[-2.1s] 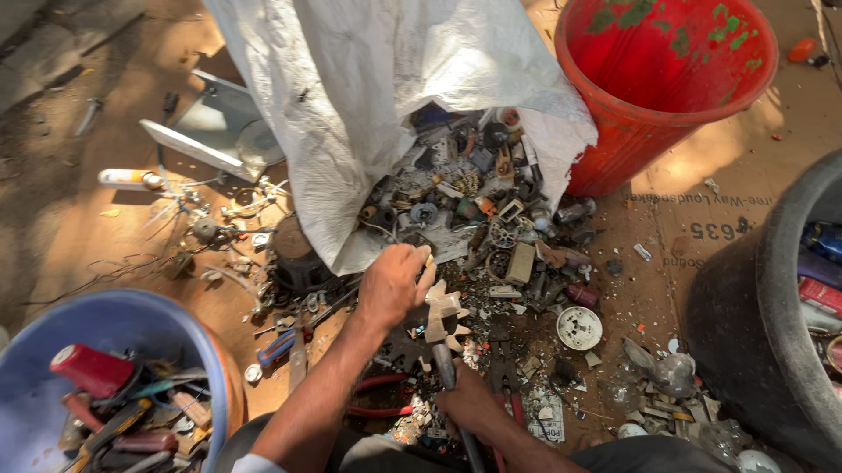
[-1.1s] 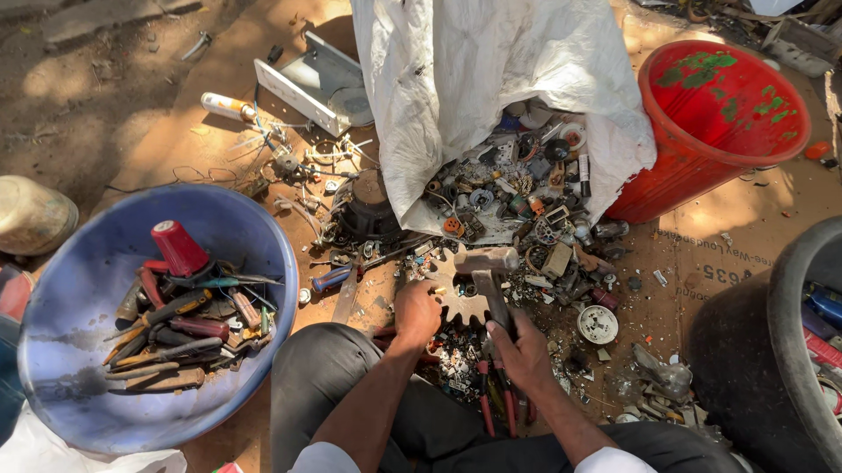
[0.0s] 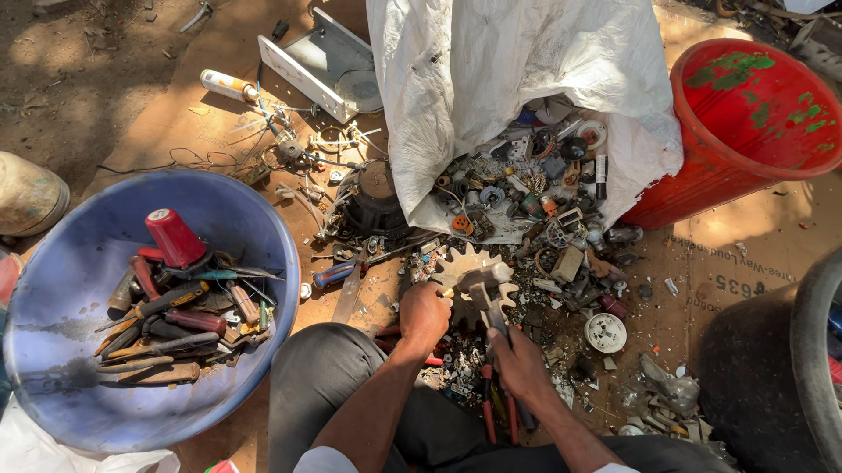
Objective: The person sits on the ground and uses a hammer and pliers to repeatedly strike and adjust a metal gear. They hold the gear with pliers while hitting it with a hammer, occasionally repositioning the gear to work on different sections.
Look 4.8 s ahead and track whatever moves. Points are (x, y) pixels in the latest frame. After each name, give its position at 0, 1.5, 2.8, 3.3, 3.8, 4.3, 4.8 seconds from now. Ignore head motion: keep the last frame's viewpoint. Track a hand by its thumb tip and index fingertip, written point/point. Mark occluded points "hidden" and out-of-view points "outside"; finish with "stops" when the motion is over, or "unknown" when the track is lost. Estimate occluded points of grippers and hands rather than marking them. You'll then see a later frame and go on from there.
small beige electrical part: hidden hidden hidden hidden hidden (436, 294) (482, 307)
left hand: (447, 302)/(442, 295) (437, 301)/(438, 295) (435, 307)/(439, 297) (438, 308)/(438, 298) (440, 307)/(442, 296) (448, 298)/(445, 294) (473, 299)/(480, 303)
right hand: (491, 329)/(493, 352) (488, 339)/(502, 344) (489, 339)/(502, 339) (485, 339)/(500, 342) (488, 339)/(501, 344) (494, 338)/(501, 354) (498, 339)/(507, 324)

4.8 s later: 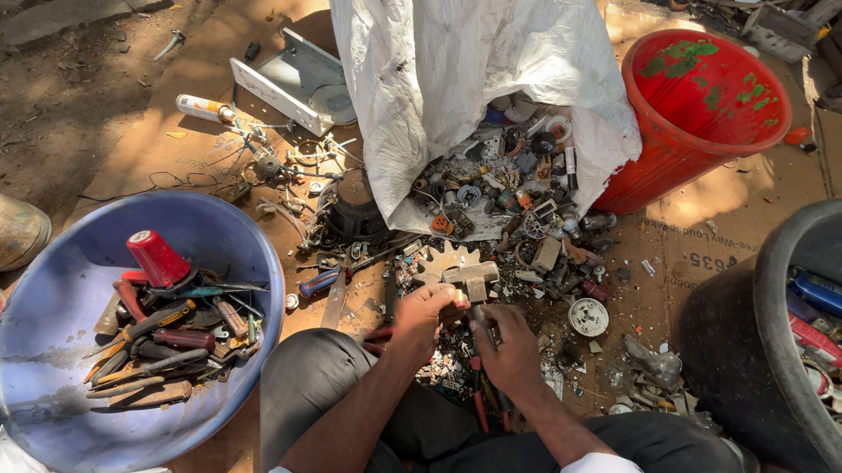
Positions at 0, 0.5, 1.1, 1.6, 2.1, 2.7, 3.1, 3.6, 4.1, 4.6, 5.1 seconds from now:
metal hammer: (479, 310) (484, 306) (484, 306) (484, 306) (484, 306) (484, 306) (491, 306) (494, 300) (492, 319) (484, 309) (484, 309)
small beige electrical part: (459, 297) (478, 312) (483, 311) (455, 286) (652, 286) hidden hidden hidden hidden hidden hidden
small round grey metal part: hidden hidden hidden hidden hidden hidden hidden hidden (463, 256) (462, 325) (477, 322)
left hand: (449, 290)/(457, 294) (474, 309)/(482, 309) (479, 311)/(483, 306) (444, 282)/(455, 278) (436, 318)/(438, 326) (386, 283)/(382, 285) (442, 234)/(435, 237) (498, 202)/(495, 202) (464, 254)/(471, 259) (448, 316)/(456, 325) (473, 334)/(480, 332)
right hand: (474, 325)/(482, 310) (478, 322)/(482, 308) (483, 325)/(484, 316) (478, 334)/(477, 309) (659, 290)/(663, 281) (538, 307)/(533, 298) (481, 335)/(497, 324) (485, 334)/(498, 332) (483, 342)/(495, 331) (471, 340)/(469, 333) (474, 337)/(462, 341)

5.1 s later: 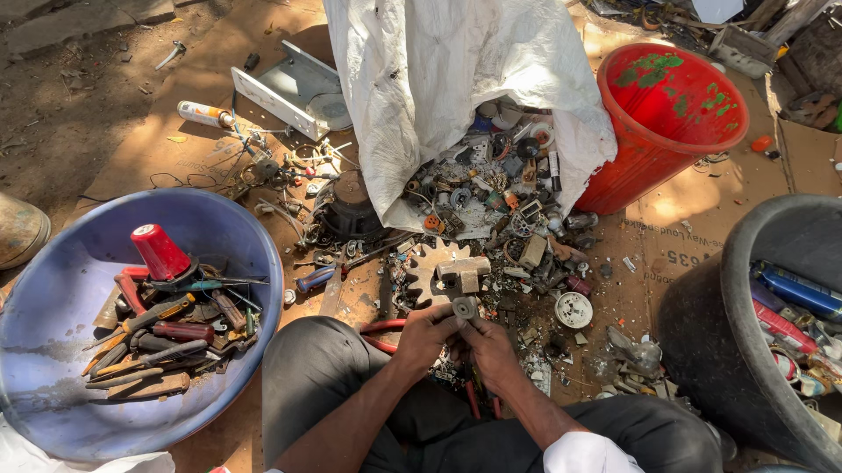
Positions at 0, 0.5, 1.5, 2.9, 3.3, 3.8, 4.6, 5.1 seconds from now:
metal hammer: (470, 289) (468, 298) (476, 300) (565, 294) (515, 282) (473, 286) (464, 301) (457, 296)
small round grey metal part: (464, 309) (428, 302) (430, 291) (427, 297) (427, 302) (425, 298) (422, 291) (419, 289)
left hand: (461, 319)/(467, 317) (430, 299)/(433, 299) (422, 297)/(421, 296) (421, 309)/(419, 305) (420, 306)/(418, 304) (421, 307)/(420, 307) (417, 298)/(417, 289) (414, 303)/(417, 293)
right hand: (461, 323)/(450, 328) (469, 317)/(467, 313) (468, 308)/(466, 320) (528, 310)/(510, 310) (509, 309)/(501, 307) (479, 313)/(486, 335) (468, 318)/(464, 336) (459, 318)/(466, 332)

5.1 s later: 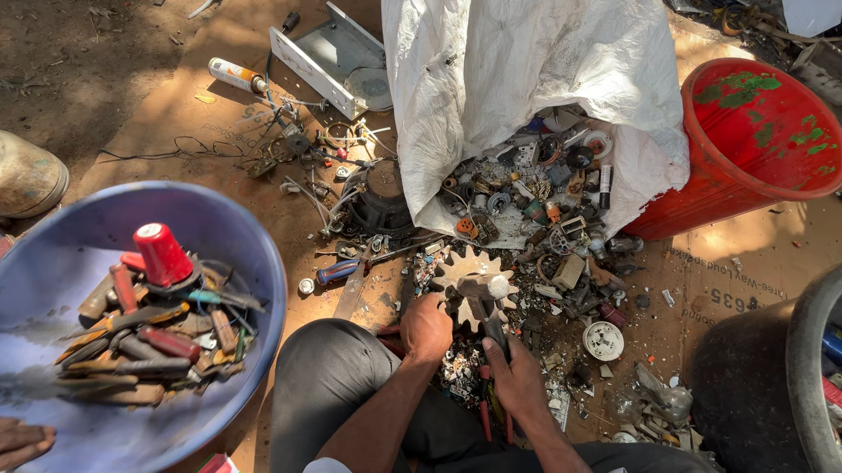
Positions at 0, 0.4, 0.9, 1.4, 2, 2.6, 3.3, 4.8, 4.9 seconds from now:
metal hammer: (492, 322) (485, 325) (504, 309) (572, 327) (536, 328) (481, 319) (482, 323) (525, 313) (561, 318)
left hand: (437, 312)/(440, 301) (433, 304)/(430, 285) (445, 301)/(419, 285) (441, 300)/(421, 286) stops
right hand: (488, 341)/(490, 353) (483, 344)/(494, 355) (498, 338)/(505, 332) (536, 358)/(533, 338) (518, 338)/(511, 339) (481, 341)/(496, 346) (476, 338)/(491, 341) (523, 337)/(522, 347) (540, 347)/(535, 344)

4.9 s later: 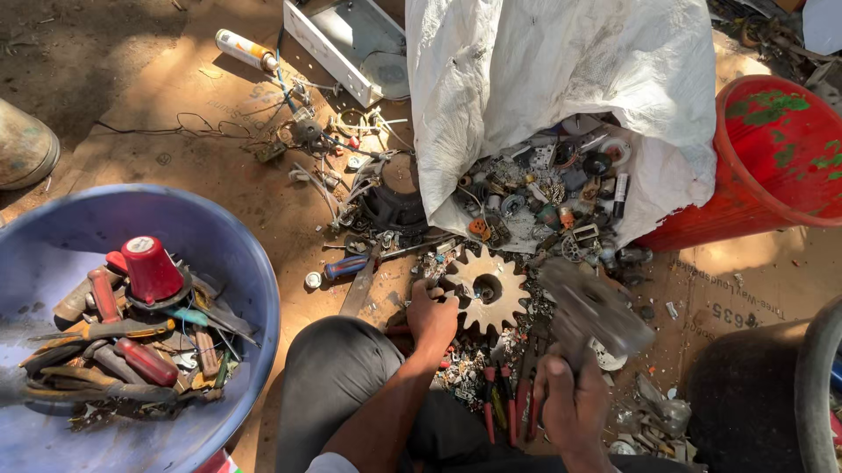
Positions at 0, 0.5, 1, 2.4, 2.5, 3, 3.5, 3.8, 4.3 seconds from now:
metal hammer: (579, 335) (525, 316) (506, 322) (513, 371) (514, 372) (498, 321) (603, 341) (499, 315) (490, 309)
left hand: (451, 299)/(432, 286) (450, 299)/(430, 287) (451, 297)/(432, 285) (447, 304)/(451, 295) (449, 302)/(452, 293) (447, 297)/(448, 297) (449, 299)/(450, 294) (447, 299)/(448, 302) (445, 297)/(435, 289)
right hand: (558, 364)/(549, 358) (520, 342)/(515, 350) (500, 337)/(491, 354) (517, 363)/(494, 371) (518, 359)/(495, 370) (488, 340)/(502, 340) (552, 347)/(551, 335) (492, 332)/(506, 335) (527, 332)/(527, 334)

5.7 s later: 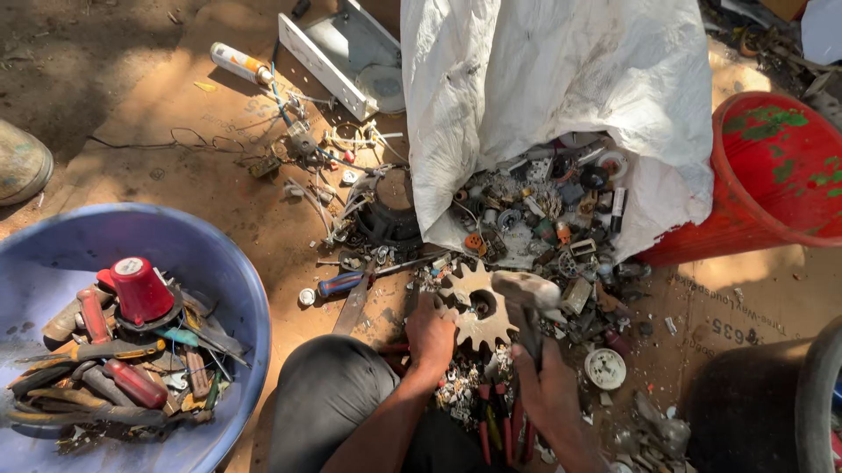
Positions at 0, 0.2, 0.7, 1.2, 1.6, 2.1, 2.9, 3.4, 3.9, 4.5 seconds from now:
metal hammer: (528, 325) (591, 334) (492, 404) (506, 411) (506, 411) (506, 411) (498, 384) (504, 344) (493, 341) (552, 378)
small round grey metal part: (446, 307) (457, 309) (495, 340) (505, 402) (515, 432) (516, 425) (457, 320) hidden hidden (450, 315)
left hand: (445, 310)/(438, 308) (452, 315)/(450, 310) (482, 341)/(491, 335) (500, 396)/(508, 391) (513, 428)/(518, 422) (511, 435)/(511, 421) (454, 319)/(454, 309) (455, 317)/(451, 314) (443, 318)/(442, 312) (441, 320)/(430, 309)
right hand: (522, 357)/(529, 357) (557, 360)/(554, 358) (473, 408)/(479, 411) (524, 403)/(515, 385) (536, 430)/(522, 409) (524, 431)/(516, 407) (499, 385)/(484, 398) (497, 374)/(507, 363) (485, 362)/(499, 354) (518, 369)/(518, 373)

